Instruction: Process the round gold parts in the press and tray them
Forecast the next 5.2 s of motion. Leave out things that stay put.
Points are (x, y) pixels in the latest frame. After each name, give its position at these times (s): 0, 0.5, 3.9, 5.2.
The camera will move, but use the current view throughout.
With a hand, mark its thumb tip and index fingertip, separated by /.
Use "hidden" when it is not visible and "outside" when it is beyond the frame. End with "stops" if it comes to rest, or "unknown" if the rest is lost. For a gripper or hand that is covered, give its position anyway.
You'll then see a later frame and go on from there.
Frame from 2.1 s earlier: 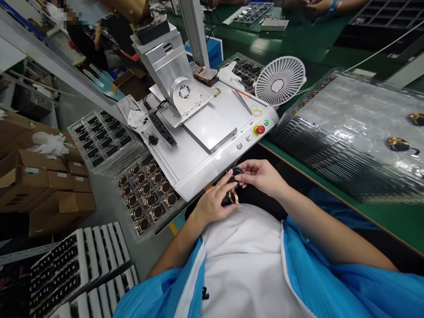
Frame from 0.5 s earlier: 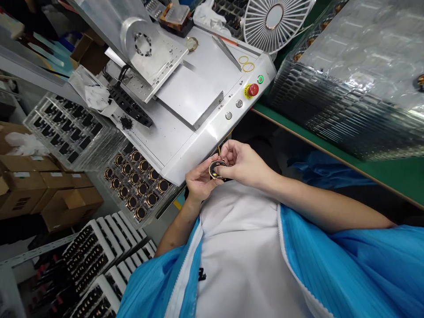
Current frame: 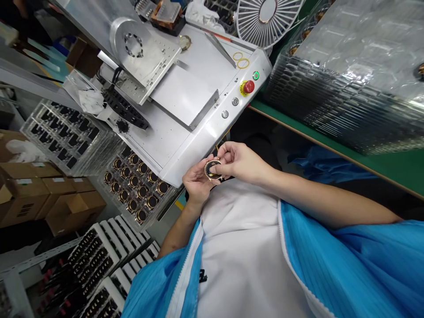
gold watch case ring: hidden hidden outside (256, 134)
gold watch case ring: (117, 163) (117, 163) (59, 186) hidden
left hand: (220, 182)/(205, 161) (223, 183)/(208, 165) (96, 170)/(89, 158) unknown
right hand: (207, 173)/(219, 161) (204, 177)/(224, 170) outside (260, 142)/(253, 130)

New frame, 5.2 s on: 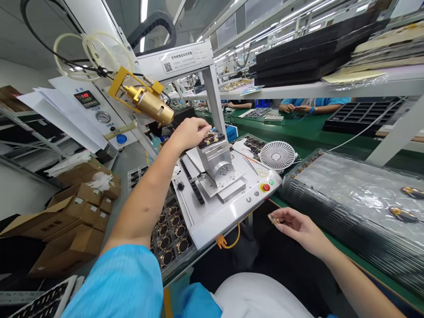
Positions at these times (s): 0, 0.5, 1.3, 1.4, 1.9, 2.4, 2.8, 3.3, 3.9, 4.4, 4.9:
gold watch case ring: (272, 219) (272, 226) (273, 201) (274, 198) (273, 198) (262, 235) (250, 240) (249, 245) (252, 256) (240, 248) (229, 254)
round black display with flex cable: (412, 192) (412, 192) (412, 192) (412, 192) (412, 192) (412, 192) (411, 185) outside (254, 222) (242, 225) (228, 227)
left hand: (211, 128)/(211, 132) (214, 141)/(216, 138) (218, 155)/(212, 139) (215, 158)/(211, 140) (240, 255)/(240, 243) (261, 243)/(260, 226) (249, 245)/(249, 232) (249, 247)/(248, 237) (254, 270)/(253, 227) (239, 252)/(242, 229) (228, 264)/(227, 230)
right hand: (274, 225)/(271, 216) (272, 228)/(271, 225) (270, 204)/(272, 190) (270, 199)/(273, 181) (270, 201)/(272, 183) (257, 255)/(260, 224) (385, 186)/(395, 188) (405, 180)/outside (256, 222)/(250, 216) (249, 214)/(253, 217) (246, 186)/(253, 186)

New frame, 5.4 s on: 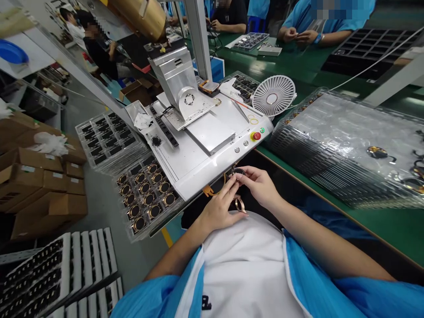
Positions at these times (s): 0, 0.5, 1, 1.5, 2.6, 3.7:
gold watch case ring: (239, 204) (234, 205) (223, 192) (227, 194) (228, 196) (217, 187)
round black display with flex cable: (237, 173) (237, 180) (237, 185) (229, 193) (229, 195) (216, 187)
left hand: (249, 218)/(243, 183) (241, 217)/(240, 192) (226, 203)/(220, 181) (232, 209)/(221, 185) (231, 209)/(221, 189) (225, 195)/(206, 172)
right hand: (236, 174)/(234, 174) (232, 185)/(234, 182) (232, 186)/(238, 188) (225, 197)/(235, 188) (222, 197)/(235, 196) (216, 180)/(229, 181)

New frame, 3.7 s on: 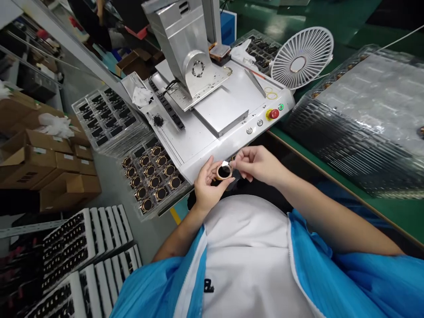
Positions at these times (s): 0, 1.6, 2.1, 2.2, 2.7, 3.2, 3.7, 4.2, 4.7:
gold watch case ring: hidden outside outside outside outside outside (308, 78) (302, 131) (293, 135)
gold watch case ring: (127, 162) (127, 162) (125, 166) (124, 164) (136, 161) (122, 120) (147, 47) outside outside
left hand: (233, 180)/(213, 155) (198, 162)/(197, 153) (132, 164)/(132, 168) (129, 165)/(130, 168) (142, 167)/(145, 170) (138, 135)/(138, 132) outside outside outside/(189, 1)

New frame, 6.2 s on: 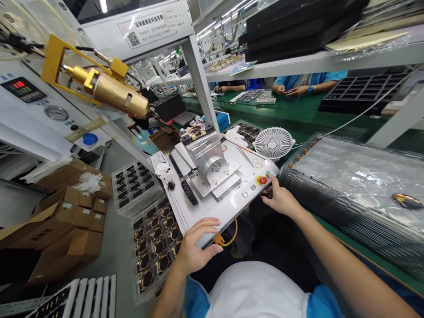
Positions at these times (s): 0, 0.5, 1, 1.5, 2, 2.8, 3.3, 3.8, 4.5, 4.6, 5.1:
gold watch case ring: (267, 192) (255, 229) (244, 235) (244, 242) (251, 254) (245, 256) (253, 260) (252, 260) (236, 247) stops
round black display with flex cable: (405, 201) (405, 201) (409, 194) (411, 194) (252, 232) (238, 232) (246, 227) (250, 232) (236, 248) stops
left hand: (220, 246)/(220, 234) (252, 238)/(249, 218) (246, 239)/(243, 225) (245, 245)/(244, 232) (249, 266)/(252, 229) (252, 269)/(233, 225) (261, 281)/(250, 240) (259, 278)/(255, 244) (241, 264)/(231, 235) stops
right hand: (263, 195)/(267, 174) (249, 254)/(252, 214) (385, 196)/(382, 188) (408, 194)/(397, 191) (255, 233)/(258, 238) (237, 218)/(241, 218) (245, 228)/(248, 226) (248, 231)/(251, 229) (232, 251)/(247, 241) (234, 251)/(246, 241) (236, 251)/(244, 239)

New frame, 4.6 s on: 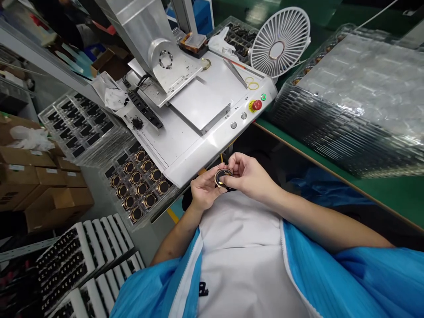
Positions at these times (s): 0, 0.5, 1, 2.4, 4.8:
gold watch case ring: (222, 178) (223, 179) (221, 179) (213, 171) hidden
gold watch case ring: (115, 181) (115, 181) (115, 181) (115, 181) (134, 156)
round black display with flex cable: (223, 178) (224, 178) (221, 178) (213, 170) hidden
left hand: (226, 192)/(216, 169) (227, 193)/(216, 169) (226, 192)/(212, 171) (222, 179)/(200, 157) (133, 158)/(135, 159)
right hand: (220, 181)/(232, 170) (222, 181)/(231, 169) (213, 184)/(225, 175) (224, 104)/(235, 111) unknown

